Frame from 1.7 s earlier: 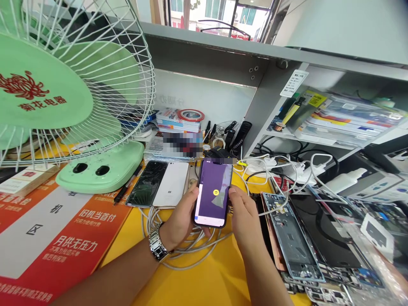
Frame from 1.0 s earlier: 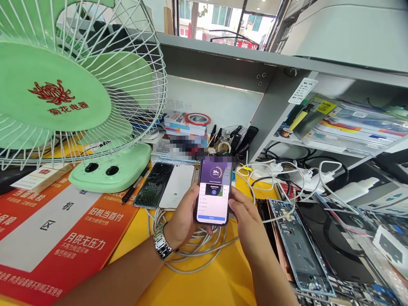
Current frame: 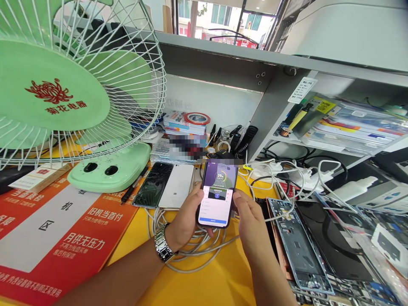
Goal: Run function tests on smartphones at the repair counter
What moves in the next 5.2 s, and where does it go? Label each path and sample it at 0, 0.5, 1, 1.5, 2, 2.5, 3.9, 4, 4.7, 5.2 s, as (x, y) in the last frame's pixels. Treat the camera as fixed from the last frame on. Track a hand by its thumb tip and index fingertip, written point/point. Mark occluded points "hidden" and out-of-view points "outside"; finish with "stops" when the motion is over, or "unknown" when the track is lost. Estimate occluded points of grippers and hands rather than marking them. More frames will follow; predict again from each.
right hand: (233, 192)/(224, 202) (232, 191)/(221, 196) (228, 193)/(220, 198) (226, 196)/(217, 194) (225, 197)/(218, 195) (223, 201)/(217, 191) (230, 197)/(218, 196) stops

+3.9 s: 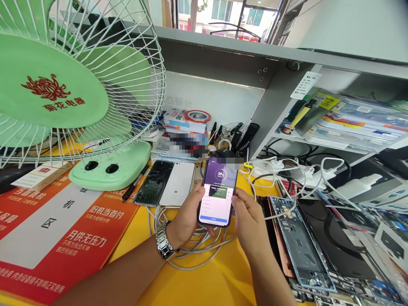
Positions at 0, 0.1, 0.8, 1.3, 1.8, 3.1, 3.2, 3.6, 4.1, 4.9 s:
left hand: (207, 185)/(220, 186) (207, 185)/(220, 186) (206, 185)/(220, 187) (208, 188)/(218, 182) (208, 189)/(219, 184) (207, 189)/(220, 183) (209, 190)/(220, 183) (216, 199)/(216, 180) (214, 196)/(217, 180) (216, 195)/(216, 180)
right hand: (231, 195)/(219, 194) (231, 194)/(219, 194) (230, 195)/(219, 192) (229, 193)/(221, 193) (229, 192)/(223, 200) (239, 190)/(229, 204) (239, 190)/(230, 205) (239, 189)/(232, 207) (235, 192)/(224, 198) (237, 191)/(227, 203)

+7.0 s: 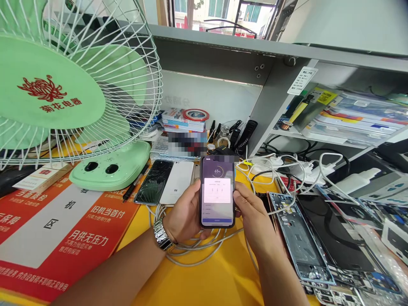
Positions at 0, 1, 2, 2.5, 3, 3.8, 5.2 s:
black smartphone with lit screen: (217, 190) (218, 192) (224, 196) (223, 196) (223, 195) (221, 195) (211, 187)
left hand: (202, 180)/(230, 189) (204, 179)/(230, 187) (206, 177)/(210, 182) (205, 176)/(204, 179) (207, 176)/(206, 180) (206, 180)/(208, 174) (200, 178)/(207, 165)
right hand: (232, 191)/(222, 184) (232, 189)/(224, 188) (238, 188)/(230, 195) (237, 190)/(229, 194) (240, 191)/(229, 196) (236, 189)/(231, 190) (217, 207)/(216, 177)

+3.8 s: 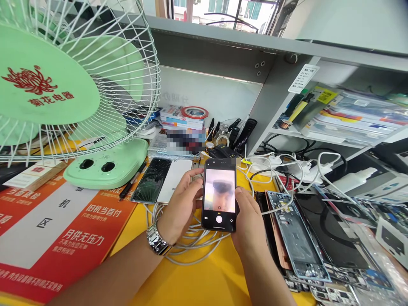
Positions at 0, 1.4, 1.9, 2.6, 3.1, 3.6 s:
black smartphone with lit screen: (219, 194) (209, 186) (209, 185) (216, 194) (223, 194) (222, 193)
left hand: (205, 178)/(207, 173) (198, 177)/(205, 164) (195, 177)/(203, 165) (199, 183)/(205, 170) (211, 211)/(215, 171) (213, 212)/(214, 171)
right hand: (235, 188)/(230, 189) (215, 206)/(214, 176) (214, 214)/(213, 175) (231, 188)/(216, 182) unknown

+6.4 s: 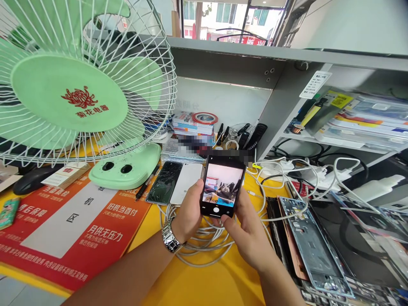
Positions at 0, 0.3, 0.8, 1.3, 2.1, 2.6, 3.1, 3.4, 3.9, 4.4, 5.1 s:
black smartphone with lit screen: (222, 187) (222, 186) (221, 187) (237, 203) (221, 188) (228, 195) (233, 198) stops
right hand: (222, 213)/(226, 179) (227, 216)/(223, 179) (225, 210)/(222, 180) (258, 189)/(238, 184) (223, 214)/(225, 180) (240, 194)/(229, 185) unknown

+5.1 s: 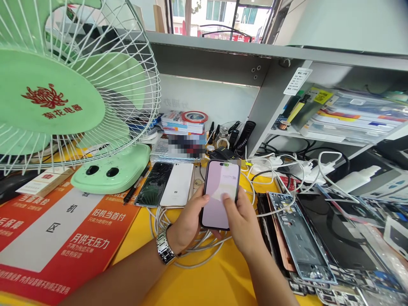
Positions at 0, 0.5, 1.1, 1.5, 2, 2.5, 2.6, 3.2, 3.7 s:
left hand: (212, 194)/(219, 178) (213, 194)/(221, 181) (216, 199)/(223, 185) (214, 196)/(222, 183) (208, 190)/(218, 184) (208, 190)/(218, 180) (208, 190)/(218, 181) (205, 186)/(216, 182) (210, 196)/(227, 195)
right hand: (223, 195)/(221, 186) (229, 195)/(222, 188) (234, 186)/(226, 195) (238, 188)/(226, 193) (225, 196)/(219, 186) (224, 196)/(219, 186) (224, 196)/(219, 186) (311, 232)/(292, 208) unknown

